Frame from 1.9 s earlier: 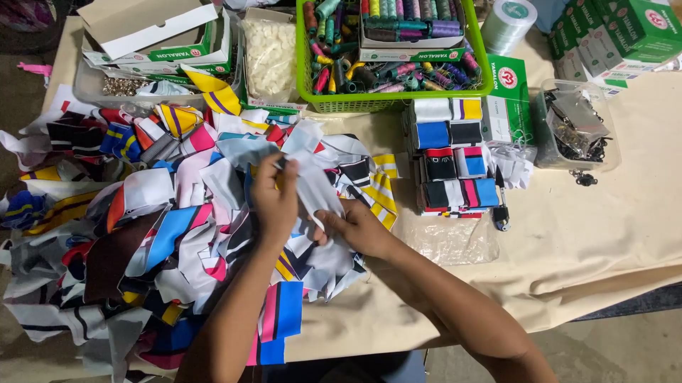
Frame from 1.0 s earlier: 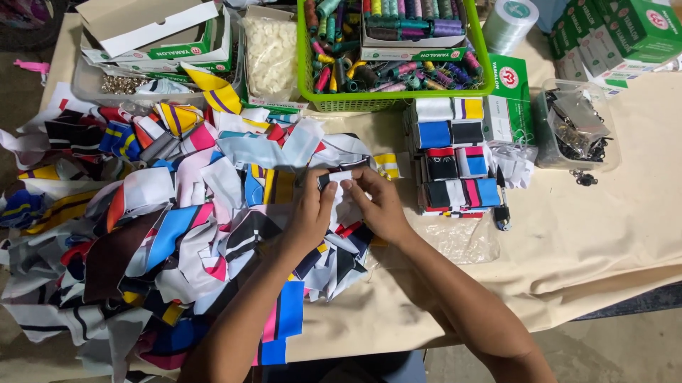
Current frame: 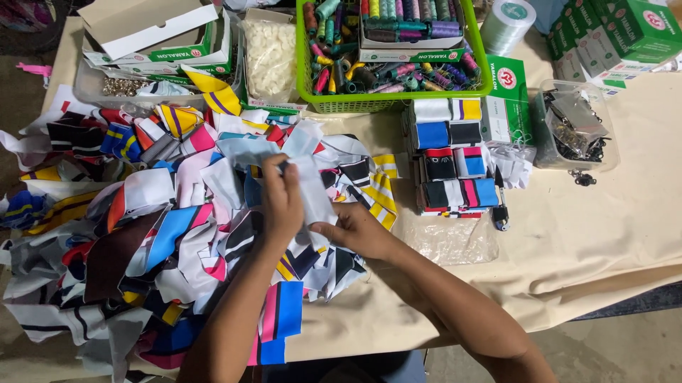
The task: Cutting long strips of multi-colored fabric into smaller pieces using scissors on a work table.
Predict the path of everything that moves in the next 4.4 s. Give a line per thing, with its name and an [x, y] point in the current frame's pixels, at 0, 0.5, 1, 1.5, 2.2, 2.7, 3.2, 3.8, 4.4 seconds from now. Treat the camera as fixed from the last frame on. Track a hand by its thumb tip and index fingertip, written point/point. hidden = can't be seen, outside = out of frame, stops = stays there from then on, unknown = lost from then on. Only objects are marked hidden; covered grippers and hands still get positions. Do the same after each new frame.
white fabric strip with black stripe: [310, 191] [280, 185] [343, 189] [342, 187] [347, 192] [346, 201] [341, 191] [293, 180] [342, 197]
left hand: [290, 167]/[291, 162] [231, 155]/[231, 151] [341, 182]/[339, 174] [342, 183]/[339, 170] [344, 192]/[343, 177] [341, 194]/[336, 188] [339, 184]/[325, 163] [258, 156]/[252, 149] [349, 197]/[344, 185]
right hand: [315, 230]/[312, 227] [328, 205]/[330, 184] [350, 179]/[346, 180] [350, 182]/[345, 180] [359, 185]/[350, 176] [362, 184]/[346, 181] [350, 184]/[343, 176] [327, 211]/[320, 206] [357, 179]/[350, 179]

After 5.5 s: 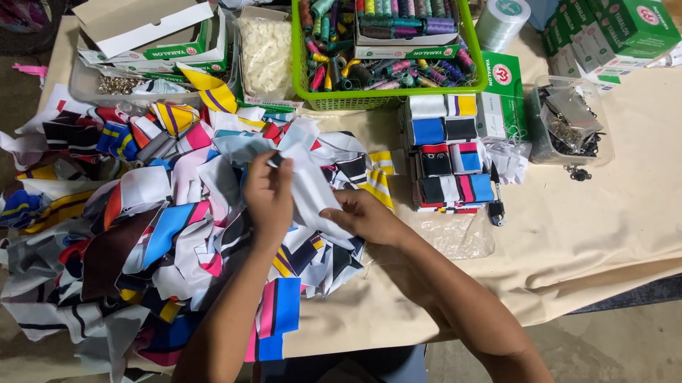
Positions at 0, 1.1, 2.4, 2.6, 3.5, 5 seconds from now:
white fabric strip with black stripe: [309, 189] [337, 181] [340, 185] [338, 186] [310, 172] [337, 171]
left hand: [289, 162]/[281, 153] [330, 176]/[330, 166] [338, 184]/[335, 180] [339, 184]/[332, 172] [301, 168]/[296, 160] [333, 177]/[333, 175]
right hand: [322, 214]/[315, 212] [338, 185]/[334, 174] [354, 179]/[342, 158] [347, 183]/[341, 174] [335, 185]/[335, 160] [342, 172]/[338, 173]

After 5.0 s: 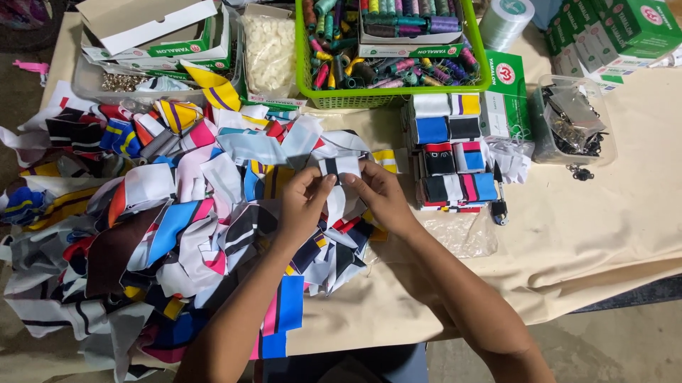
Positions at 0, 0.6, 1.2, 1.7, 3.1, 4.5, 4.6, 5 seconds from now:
white fabric strip with black stripe: [340, 170] [340, 178] [343, 184] [338, 180] [335, 177] [366, 176] [367, 176] [308, 166]
left hand: [336, 177]/[336, 175] [337, 181]/[337, 171] [340, 184]/[339, 174] [336, 178]/[325, 157] [316, 165]/[322, 165] [350, 206]/[342, 223] [346, 209]/[341, 225] [267, 153]/[271, 145]
right hand: [345, 172]/[341, 173] [350, 173]/[343, 164] [365, 179]/[344, 166] [349, 177]/[342, 173] [355, 170]/[353, 158] [391, 154]/[380, 139] [389, 151]/[380, 138] [344, 199]/[329, 172]

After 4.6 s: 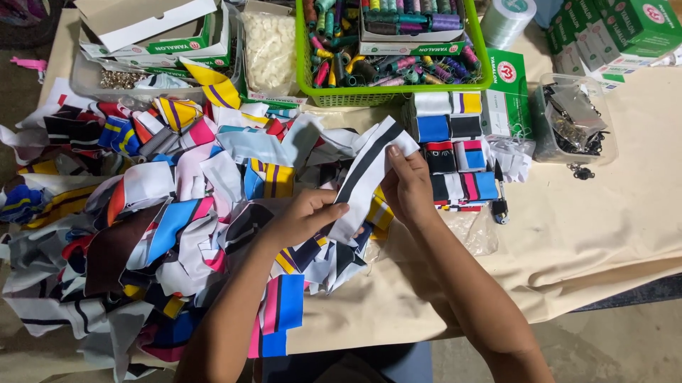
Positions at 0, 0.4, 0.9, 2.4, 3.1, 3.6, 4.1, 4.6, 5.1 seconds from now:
white fabric strip with black stripe: [367, 176] [308, 165] [297, 165] [322, 141] [322, 145] [303, 144] [271, 86] [295, 131] [296, 137]
left hand: [346, 208]/[341, 224] [267, 152]/[270, 144] [205, 124]/[191, 132] [317, 74]/[309, 106] [338, 125]/[343, 110] [268, 51]/[268, 70] [214, 9]/[206, 24] [243, 90]/[215, 87] [350, 178]/[343, 195]
right hand: [389, 149]/[380, 137] [344, 199]/[328, 171] [387, 184]/[377, 166] [316, 224]/[302, 245] [347, 195]/[351, 145] [334, 236]/[326, 231] [345, 207]/[342, 185] [340, 200]/[341, 196] [377, 176]/[382, 177]

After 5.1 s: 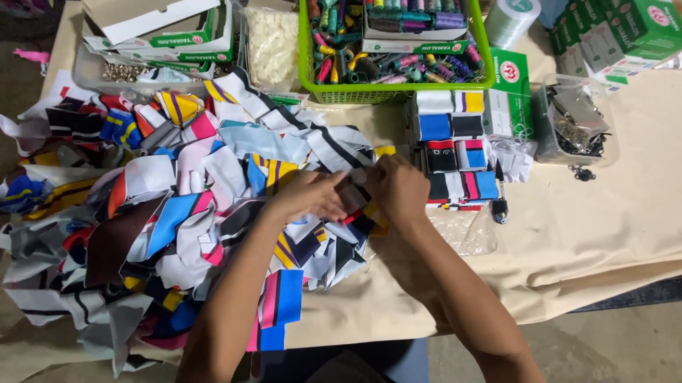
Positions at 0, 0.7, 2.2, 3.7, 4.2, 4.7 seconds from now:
black thread snips: [500, 196] [500, 196] [369, 180] [356, 180] stops
left hand: [346, 172]/[339, 189] [321, 151]/[330, 160] [346, 182]/[332, 173] [332, 167]/[318, 132] [332, 162]/[313, 125] [335, 167]/[319, 127]
right hand: [373, 171]/[379, 172] [525, 201]/[524, 196] [345, 178]/[346, 188] [357, 172]/[356, 204] stops

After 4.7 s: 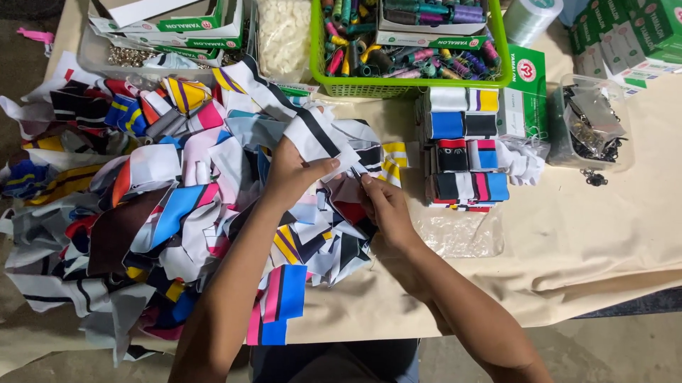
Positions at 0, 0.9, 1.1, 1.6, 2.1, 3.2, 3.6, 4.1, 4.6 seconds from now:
white fabric strip with black stripe: [298, 120] [298, 122] [296, 121] [303, 124] [305, 123] [313, 130] [303, 127] [302, 126] [295, 121]
black thread snips: [359, 177] [361, 179] [359, 180] [357, 181] [358, 181] [390, 176] [395, 172] [394, 169] [362, 175]
left hand: [343, 164]/[328, 121] [348, 171]/[334, 125] [342, 169]/[328, 127] [348, 174]/[338, 131] [351, 178]/[342, 133] [363, 191]/[356, 162] [357, 172]/[362, 177] [360, 164]/[356, 177] [337, 152]/[333, 140]
right hand: [364, 174]/[361, 201] [364, 176]/[365, 205] [363, 177]/[358, 203] [365, 175]/[362, 204] [364, 175]/[361, 203] [361, 180]/[362, 188] [365, 177]/[364, 177] [369, 175]/[366, 178] [374, 173]/[365, 203]

